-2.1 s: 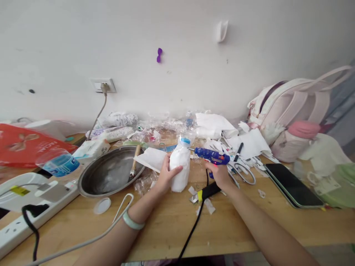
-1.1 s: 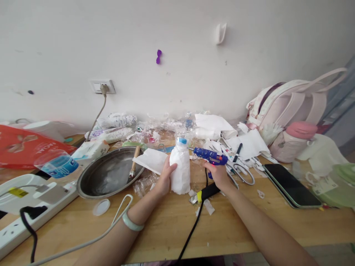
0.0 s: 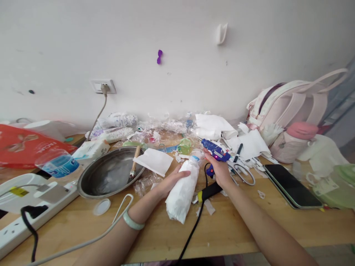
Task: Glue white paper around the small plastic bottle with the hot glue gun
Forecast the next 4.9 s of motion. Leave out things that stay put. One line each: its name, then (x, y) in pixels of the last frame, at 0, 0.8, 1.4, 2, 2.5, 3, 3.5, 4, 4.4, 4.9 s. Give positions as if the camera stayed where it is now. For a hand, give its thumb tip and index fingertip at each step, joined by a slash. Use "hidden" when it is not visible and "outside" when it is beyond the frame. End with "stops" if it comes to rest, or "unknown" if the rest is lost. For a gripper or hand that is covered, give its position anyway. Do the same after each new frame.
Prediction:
small plastic bottle wrapped in white paper: (184, 188) (184, 191) (184, 191) (184, 191) (184, 191) (183, 184) (182, 178) (180, 172) stops
blue hot glue gun: (215, 151) (211, 154) (210, 155) (210, 155) (213, 152) (215, 151) (208, 155) (206, 160) stops
right hand: (205, 154)/(206, 151) (201, 157)/(202, 152) (201, 158)/(202, 155) (201, 158)/(202, 156) (203, 155)/(204, 151) (207, 155)/(207, 157) (201, 159)/(202, 162) (200, 164)/(202, 166) (200, 165)/(202, 167) (202, 165)/(205, 168)

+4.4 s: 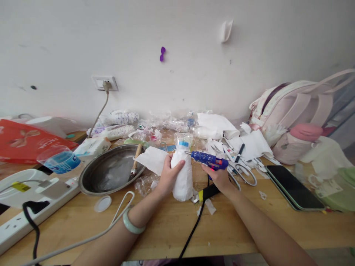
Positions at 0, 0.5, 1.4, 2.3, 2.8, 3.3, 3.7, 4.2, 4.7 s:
small plastic bottle wrapped in white paper: (182, 171) (182, 172) (180, 172) (179, 175) (179, 166) (181, 164) (182, 169) stops
left hand: (183, 160)/(178, 156) (182, 160)/(178, 156) (174, 157)/(179, 159) (171, 156)/(179, 159) (177, 157)/(173, 152) (181, 160)/(176, 152) stops

